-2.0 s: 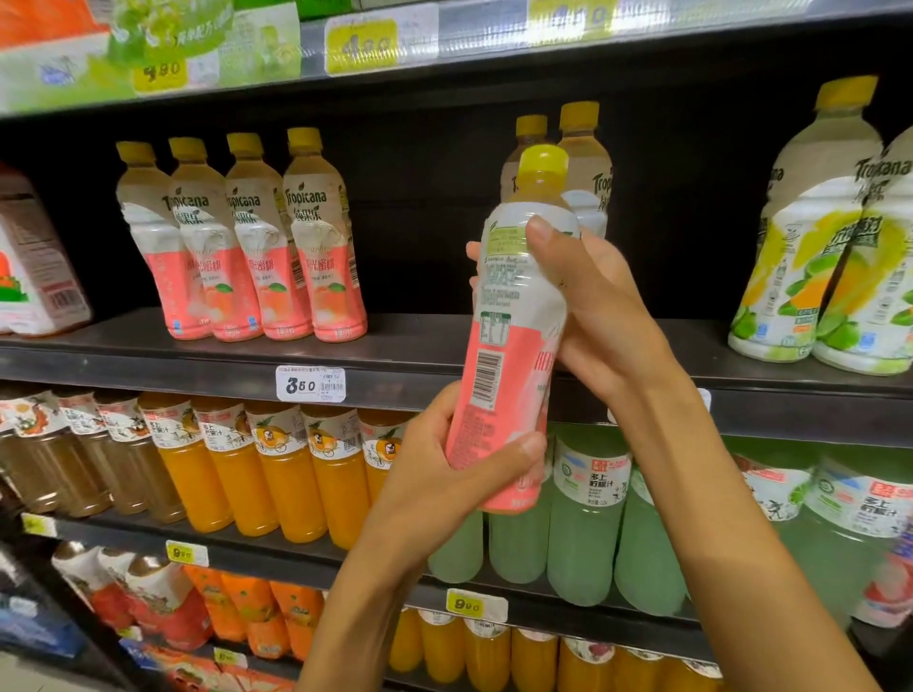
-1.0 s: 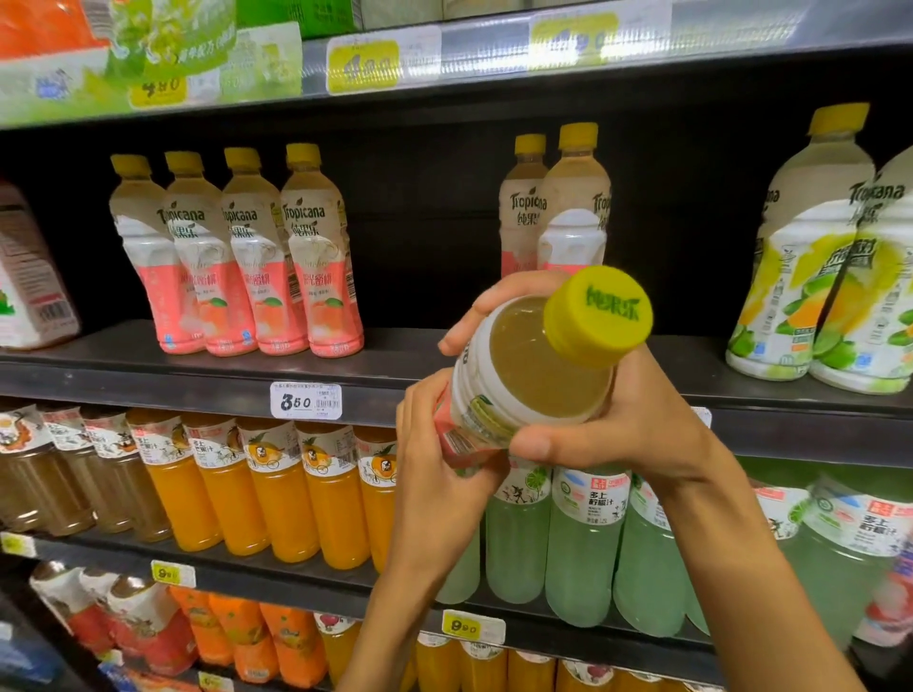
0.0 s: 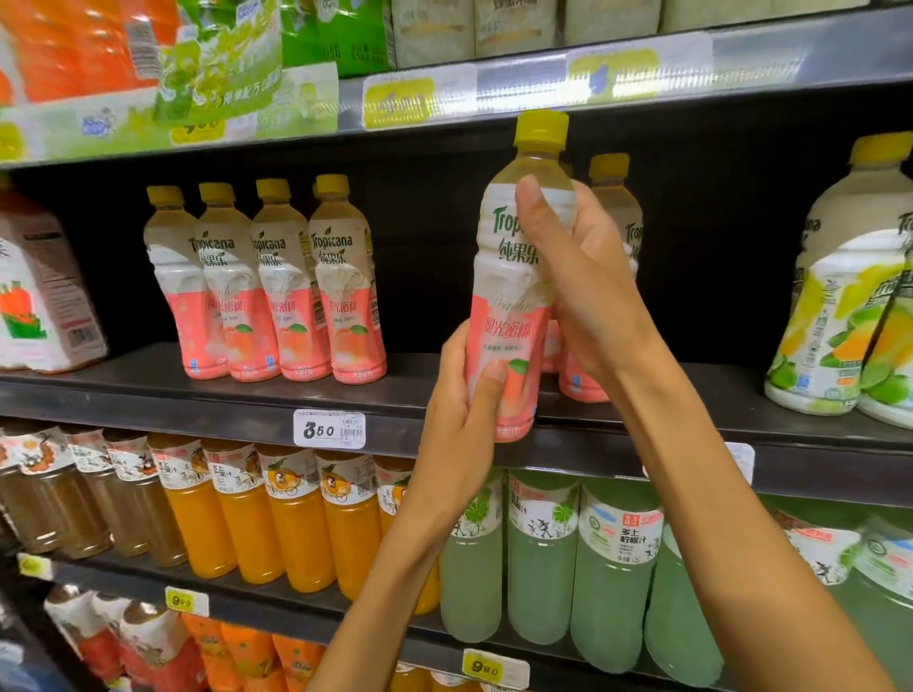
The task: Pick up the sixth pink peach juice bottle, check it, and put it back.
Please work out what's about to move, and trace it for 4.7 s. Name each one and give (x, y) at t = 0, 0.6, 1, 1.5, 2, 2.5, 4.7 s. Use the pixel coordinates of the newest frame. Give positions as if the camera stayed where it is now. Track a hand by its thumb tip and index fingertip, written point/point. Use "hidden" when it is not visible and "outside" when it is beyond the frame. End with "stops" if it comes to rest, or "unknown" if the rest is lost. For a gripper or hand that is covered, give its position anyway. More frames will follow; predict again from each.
pink peach juice bottle: (516, 278) (491, 283) (497, 278) stops
pink peach juice bottle: (616, 257) (616, 257) (616, 257) (616, 257) (602, 280) (600, 313) (598, 418)
left hand: (501, 358)/(489, 309) (489, 343)/(483, 315) (498, 345)/(494, 321) (499, 341)/(486, 310) (592, 373)/(557, 319) (615, 412)/(587, 357) (604, 431)/(659, 435)
right hand: (511, 189)/(511, 187) (474, 221)/(500, 242) (488, 233)/(520, 229) (531, 228)/(546, 187) (580, 241)/(617, 239) (595, 246)/(624, 215) (596, 281)/(542, 308)

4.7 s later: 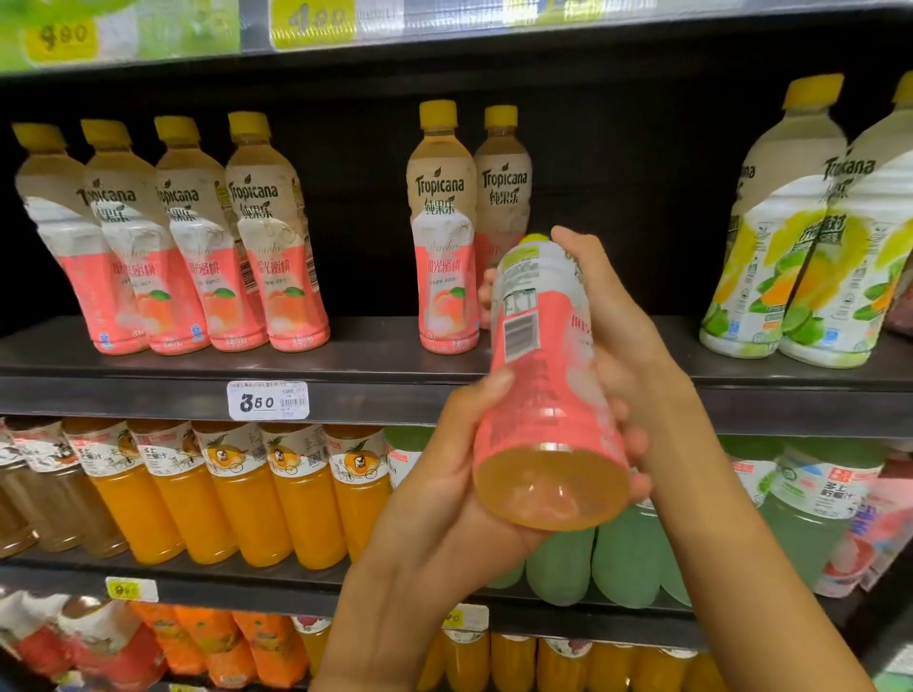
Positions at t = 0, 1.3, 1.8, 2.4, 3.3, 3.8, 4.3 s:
pink peach juice bottle: (545, 371) (530, 352) (535, 347) (531, 357) (544, 365) (547, 368) (556, 360)
left hand: (548, 382)/(604, 384) (547, 468)/(504, 380) (528, 423)/(515, 379) (495, 394)/(540, 421) (516, 371)/(564, 393) (526, 356)/(605, 383) (508, 321)/(614, 332)
right hand: (542, 231)/(488, 262) (513, 323)/(492, 268) (538, 228)/(522, 225) (533, 223)/(500, 243) (557, 204)/(497, 229) (560, 214)/(506, 239) (542, 246)/(504, 300)

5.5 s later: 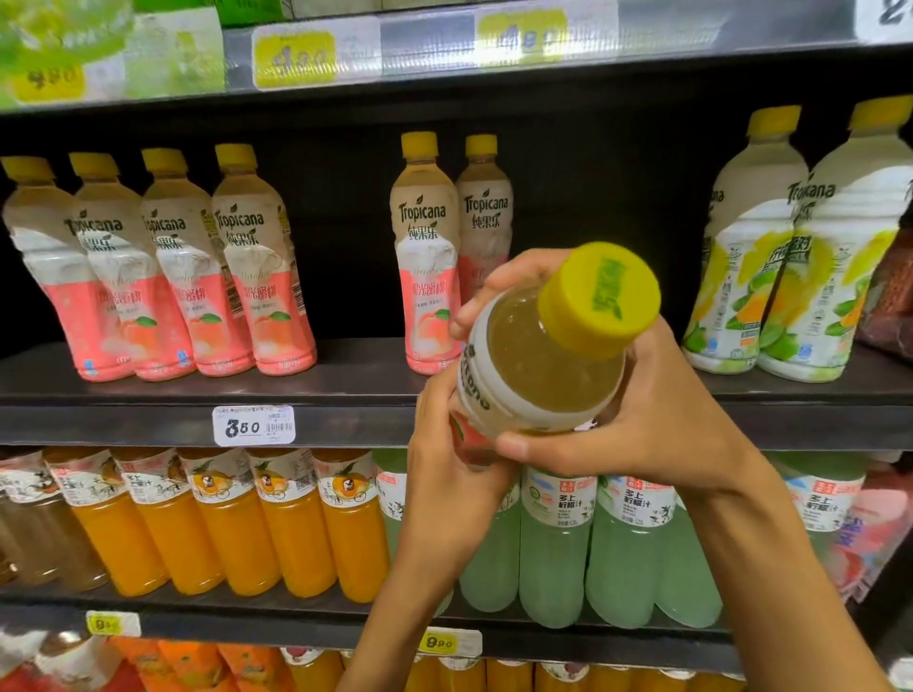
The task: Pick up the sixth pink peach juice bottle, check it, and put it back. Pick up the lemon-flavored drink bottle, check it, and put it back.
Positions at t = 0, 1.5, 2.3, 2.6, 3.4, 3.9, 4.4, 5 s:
pink peach juice bottle: (535, 364) (537, 283) (518, 253) (508, 250) (501, 254) stops
yellow-green lemon drink bottle: (743, 245) (743, 245) (743, 245) (743, 245) (743, 245) (752, 243) (783, 276) (706, 372)
left hand: (524, 431)/(489, 355) (543, 362)/(516, 320) (545, 350)/(488, 285) (537, 343)/(474, 295) (646, 341)/(615, 269) (758, 336)/(705, 308) (760, 399)/(742, 348) (644, 405)/(684, 416)
right hand: (490, 419)/(488, 279) (552, 174)/(537, 176) (513, 191)/(525, 222) (517, 224)/(531, 182) (719, 146)/(745, 123) (725, 178)/(789, 176) (765, 167)/(707, 162) (725, 201)/(662, 220)

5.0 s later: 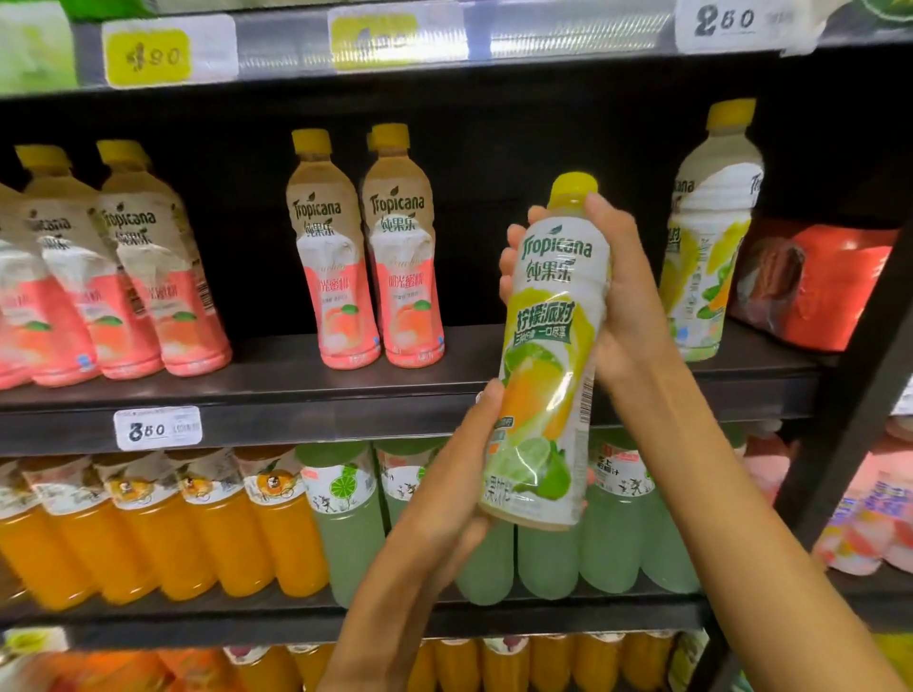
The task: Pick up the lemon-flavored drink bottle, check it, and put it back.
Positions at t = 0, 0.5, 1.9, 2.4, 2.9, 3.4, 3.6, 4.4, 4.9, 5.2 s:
yellow-green lemon drink bottle: (549, 357) (531, 372) (491, 402) (495, 347) (492, 344) (482, 376) (496, 364) (480, 363) (512, 356) (511, 374)
left hand: (507, 389)/(557, 398) (493, 385)/(588, 449) (436, 392)/(574, 410) (516, 460)/(508, 399) (503, 434)/(466, 355) (511, 497)/(510, 432) (504, 457)/(496, 402) (442, 388)/(502, 395) (506, 396)/(537, 390) (482, 387)/(545, 397)
right hand: (578, 198)/(524, 216) (559, 207)/(504, 235) (502, 263)/(451, 316) (532, 192)/(488, 194) (453, 365)/(452, 259) (488, 298)/(451, 239) (503, 242)/(488, 230) (514, 206)/(477, 222) (515, 214)/(500, 238) (519, 217)/(476, 239)

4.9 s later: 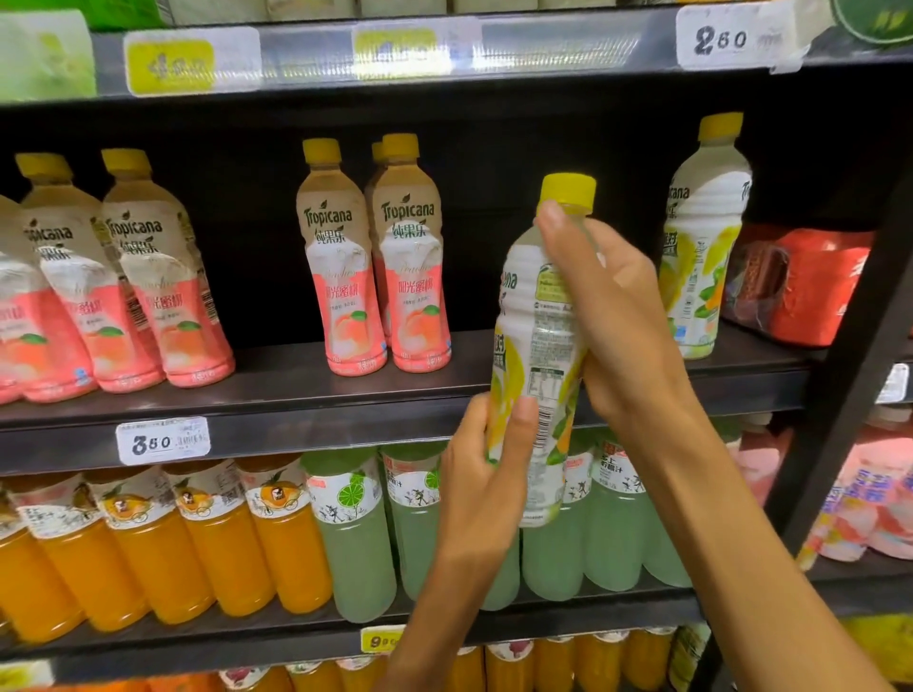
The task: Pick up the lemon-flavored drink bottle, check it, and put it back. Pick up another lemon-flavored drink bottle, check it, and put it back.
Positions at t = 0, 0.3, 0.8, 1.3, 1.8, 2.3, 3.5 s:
yellow-green lemon drink bottle: (542, 352) (537, 372) (540, 309) (517, 260) (492, 252) (480, 245) (484, 247)
yellow-green lemon drink bottle: (702, 240) (702, 240) (702, 240) (702, 240) (702, 240) (702, 240) (671, 250)
left hand: (534, 393)/(556, 388) (508, 385)/(560, 396) (563, 404)/(528, 341) (528, 338)/(499, 301) (526, 345)/(473, 299) (491, 348)/(465, 299) (663, 380)/(598, 304)
right hand: (539, 218)/(520, 242) (540, 221)/(494, 243) (565, 186)/(541, 188) (516, 177)/(522, 167) (487, 195)/(484, 220) (497, 207)/(488, 192) (664, 207)/(671, 198)

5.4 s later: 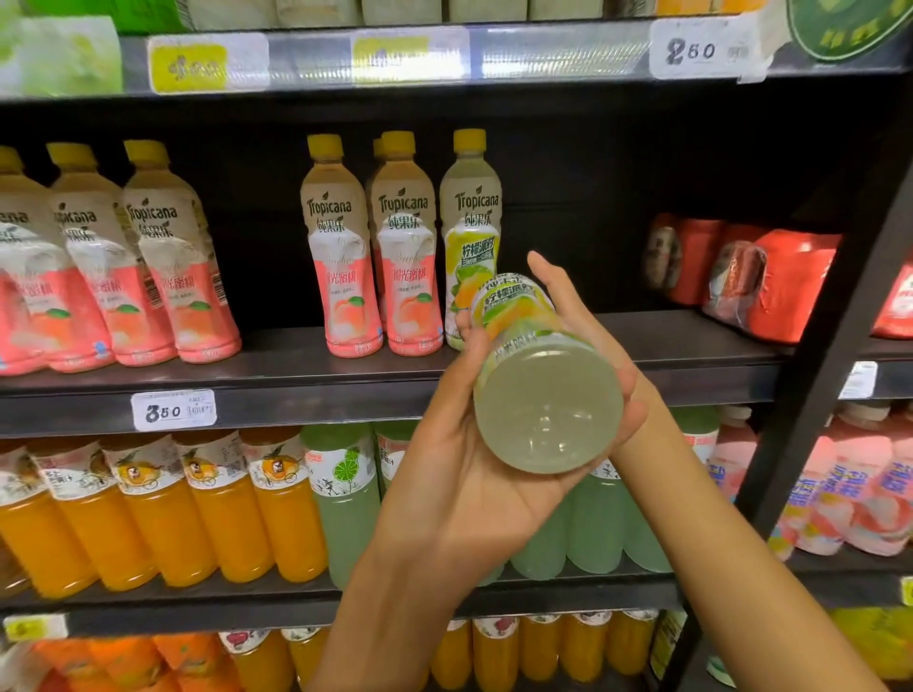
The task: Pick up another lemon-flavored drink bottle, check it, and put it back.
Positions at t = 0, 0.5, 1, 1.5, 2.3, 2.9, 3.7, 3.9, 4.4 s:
yellow-green lemon drink bottle: (534, 364) (517, 337) (501, 337) (512, 351) (523, 346) (523, 367) (541, 341) (525, 350) (520, 346)
left hand: (527, 348)/(590, 345) (545, 442)/(538, 400) (514, 403)/(485, 334) (521, 439)/(496, 365) (485, 372)/(533, 383) (483, 382)/(543, 421) (506, 368)/(544, 377) (501, 387)/(539, 390) (473, 380)/(511, 387)
right hand: (515, 270)/(437, 322) (524, 223)/(490, 214) (465, 367)/(460, 270) (482, 358)/(473, 276) (531, 221)/(499, 232) (527, 217)/(484, 248) (529, 237)/(518, 231) (541, 233)/(503, 236) (518, 244)/(498, 241)

